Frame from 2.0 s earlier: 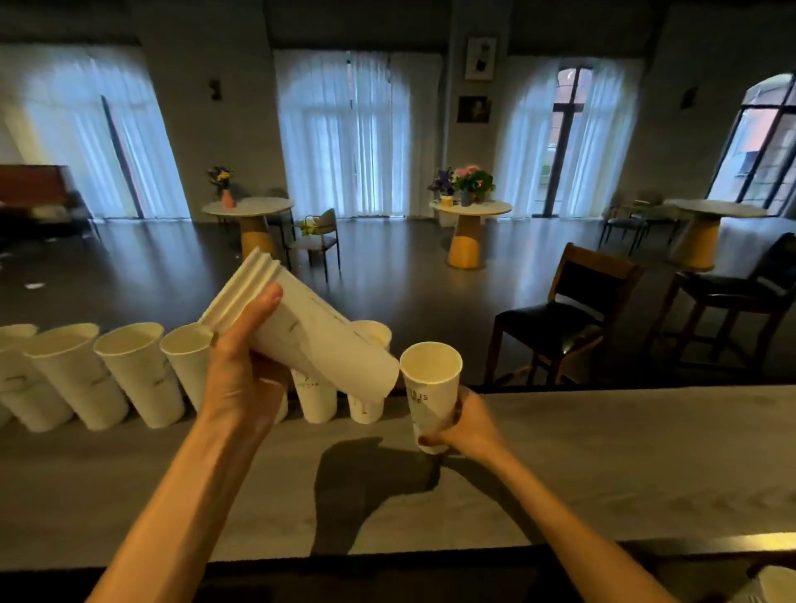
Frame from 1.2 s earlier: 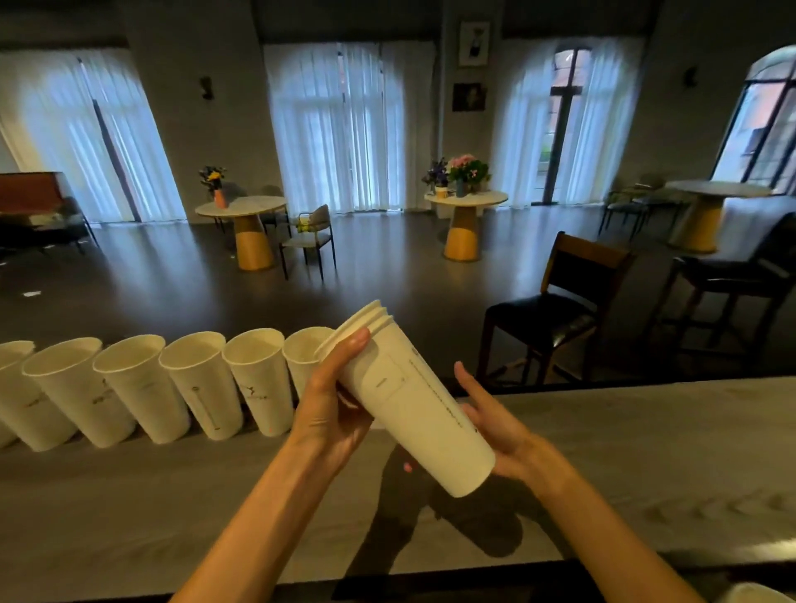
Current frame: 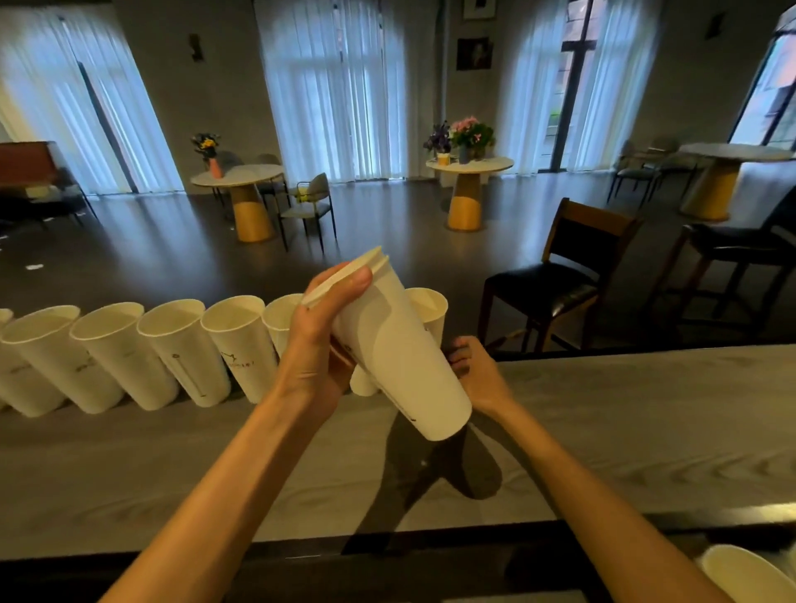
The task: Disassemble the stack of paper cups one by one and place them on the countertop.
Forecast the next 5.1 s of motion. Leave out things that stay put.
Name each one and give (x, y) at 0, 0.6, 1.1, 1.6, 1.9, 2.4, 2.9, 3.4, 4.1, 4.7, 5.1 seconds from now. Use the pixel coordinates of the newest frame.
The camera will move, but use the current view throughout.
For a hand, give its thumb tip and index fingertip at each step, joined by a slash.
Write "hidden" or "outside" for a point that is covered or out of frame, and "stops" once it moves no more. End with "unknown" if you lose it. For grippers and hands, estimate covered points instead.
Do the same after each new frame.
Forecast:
short stack of white paper cups, reduced to one cup: (392, 346) (495, 280) (485, 335) (475, 336) (477, 335) (473, 337) (473, 337) (473, 337) (473, 337) hidden hidden
white paper cup with cat logo: hidden (521, 378) (575, 343) (536, 328) (535, 328) (533, 333) (533, 333) (533, 333) (533, 333) hidden hidden
tall stack of white paper cups: hidden outside outside outside outside outside outside outside (364, 506) outside outside
left hand: (366, 279)/(364, 267) (525, 247)/(490, 231) (514, 320)/(484, 284) (499, 321)/(471, 288) (505, 325)/(472, 291) (526, 310)/(498, 240) outside outside/(756, 560) outside/(282, 518) outside outside
right hand: (428, 380)/(444, 351) (522, 408)/(520, 355) (550, 372)/(571, 332) (517, 360)/(539, 319) (515, 362)/(538, 323) (543, 382)/(585, 319) outside outside outside outside outside

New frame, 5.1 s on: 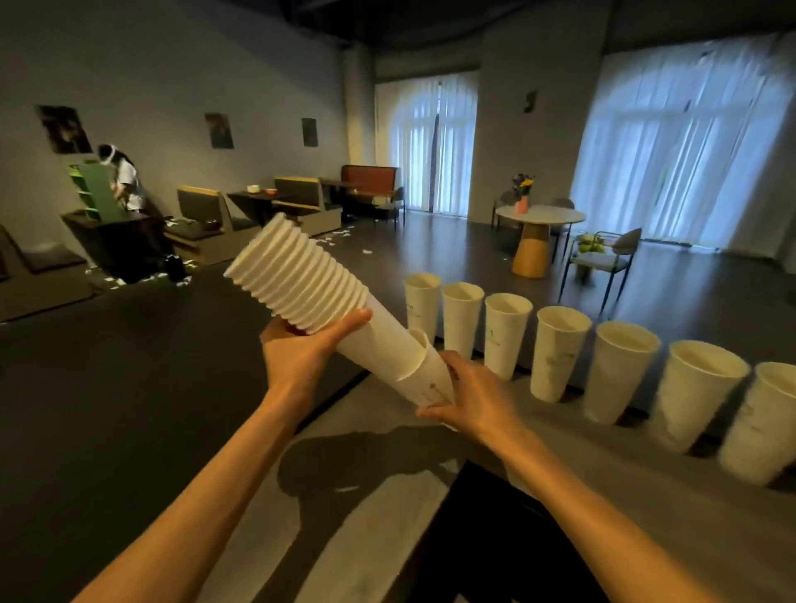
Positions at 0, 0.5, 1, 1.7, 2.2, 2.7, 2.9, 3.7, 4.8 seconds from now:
tall stack of white paper cups: (330, 305) (264, 270) (323, 297) (365, 288) (324, 258) (447, 335) (459, 337) (428, 283) (479, 259)
white paper cup: (425, 377) (402, 326) stops
white paper cup: hidden hidden hidden (410, 370) (436, 344) stops
left hand: (361, 319)/(319, 289) (276, 271)/(254, 249) (315, 291)/(313, 267) (382, 302)/(368, 271) (335, 252)/(316, 230) (435, 309)/(428, 284) (445, 300)/(438, 283) (433, 262)/(419, 241) (500, 245)/(465, 230)
right hand: (414, 416)/(430, 360) (385, 343)/(415, 317) (404, 352)/(413, 354) (398, 380)/(412, 338) (419, 358)/(448, 327) (481, 333)/(449, 351) (477, 343)/(453, 356) (483, 380)/(498, 359) (524, 395)/(555, 360)

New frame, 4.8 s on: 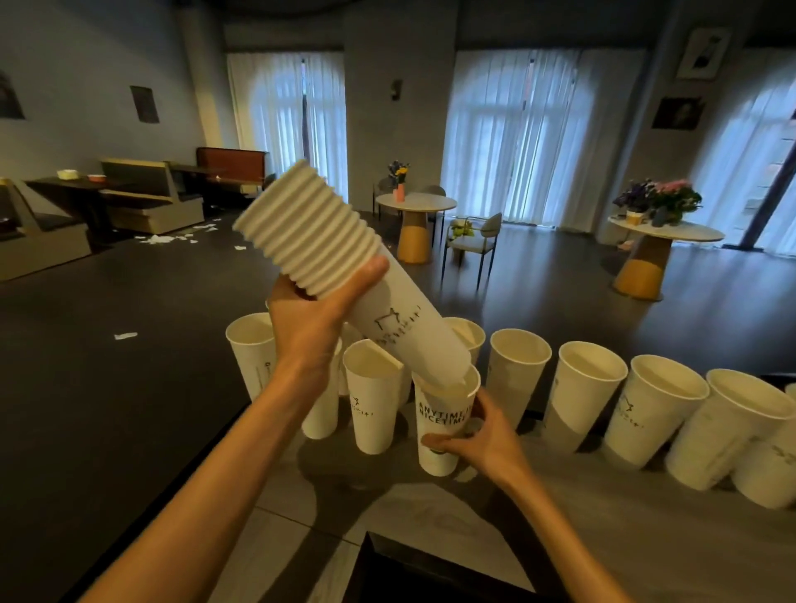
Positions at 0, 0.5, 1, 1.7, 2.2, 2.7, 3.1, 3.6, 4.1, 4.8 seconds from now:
tall stack of white paper cups: (354, 276) (461, 366) (549, 402) (618, 422) (672, 439) (621, 313) (688, 409) outside (704, 314) outside
white paper cup: hidden hidden hidden hidden hidden (652, 469) (634, 467) stops
left hand: (376, 270)/(329, 244) (475, 349)/(454, 305) (602, 386)/(549, 322) unknown
right hand: (425, 437)/(453, 382) (474, 443)/(479, 442) (570, 473)/(540, 419) unknown

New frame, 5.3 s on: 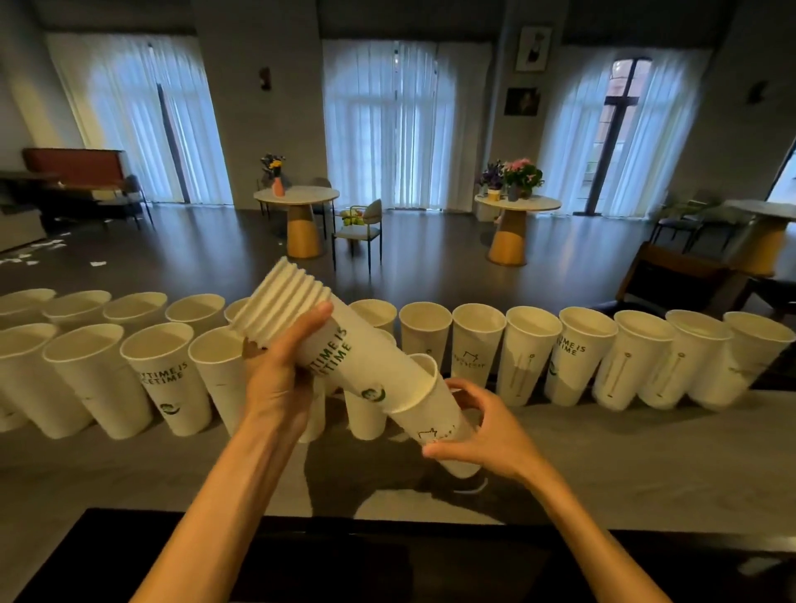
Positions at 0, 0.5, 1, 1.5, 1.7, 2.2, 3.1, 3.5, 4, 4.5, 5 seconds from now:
tall stack of white paper cups: (330, 338) (305, 343) (500, 410) (418, 329) (380, 312) (536, 402) (518, 299) (597, 402) (703, 456) (621, 322) (762, 397)
white paper cup with cat logo: (435, 420) (423, 382) (432, 388) (441, 393) stops
white paper cup: hidden hidden hidden (511, 417) (498, 398) stops
white paper cup with cat logo: hidden hidden hidden hidden hidden hidden (572, 397) (611, 395) stops
white paper cup: hidden hidden hidden hidden hidden hidden hidden hidden hidden (674, 398) (690, 388)
left hand: (327, 314)/(309, 293) (257, 296)/(283, 288) (478, 366)/(456, 333) (399, 298)/(364, 280) (328, 276)/(328, 271) (508, 343)/(468, 325) (511, 249)/(480, 236) (593, 330)/(549, 305) (724, 369)/(656, 339) (644, 273)/(544, 259) (774, 325)/(665, 293)
right hand: (423, 447)/(438, 385) (404, 413)/(425, 373) (532, 401)/(484, 416) (505, 447)/(512, 385) (487, 427)/(500, 378) (537, 398)/(526, 406) (546, 433)/(549, 382) (586, 442)/(597, 416) (731, 464)/(647, 453) (621, 433)/(628, 383) (659, 417)/(657, 399)

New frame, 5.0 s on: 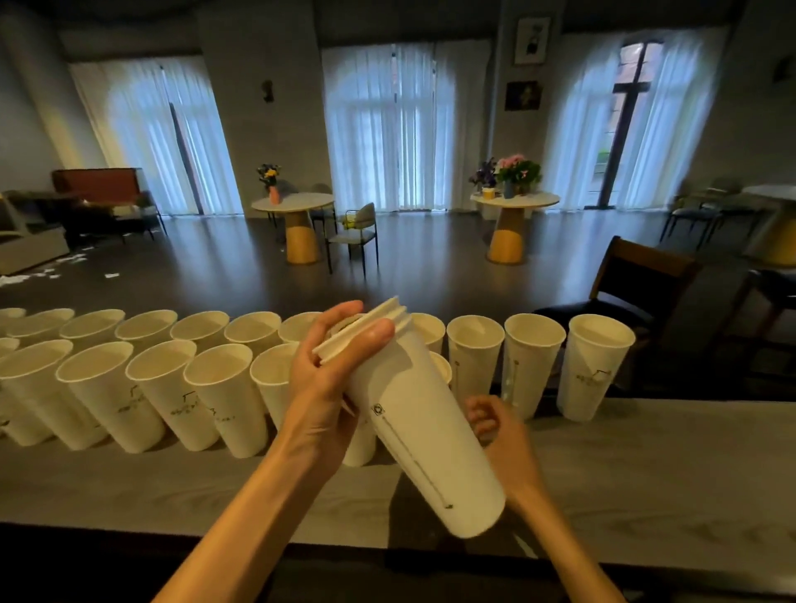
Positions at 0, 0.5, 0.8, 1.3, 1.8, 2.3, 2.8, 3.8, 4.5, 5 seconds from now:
tall stack of white paper cups: (417, 416) (499, 424) (443, 323) (440, 327) (600, 428) (565, 340) (550, 422) (541, 417) (525, 404) (525, 404)
white paper cup with cat logo: hidden hidden (496, 429) (481, 436) (476, 419) (476, 419) (476, 419) (476, 419) (476, 419) hidden
white paper cup with cat logo: hidden hidden hidden hidden hidden (678, 435) (638, 418) (623, 411) stops
left hand: (388, 341)/(372, 304) (532, 349)/(490, 292) (470, 281)/(427, 249) (425, 257)/(411, 236) (641, 336)/(614, 303) (670, 301)/(608, 237) (623, 437)/(596, 354) (612, 419)/(578, 348) outside outside
right hand: (457, 431)/(461, 411) (542, 464)/(509, 409) (490, 459)/(503, 396) (482, 451)/(496, 398) (655, 429)/(572, 415) (649, 456)/(687, 420) (615, 444)/(650, 407) (601, 463)/(636, 417) outside outside

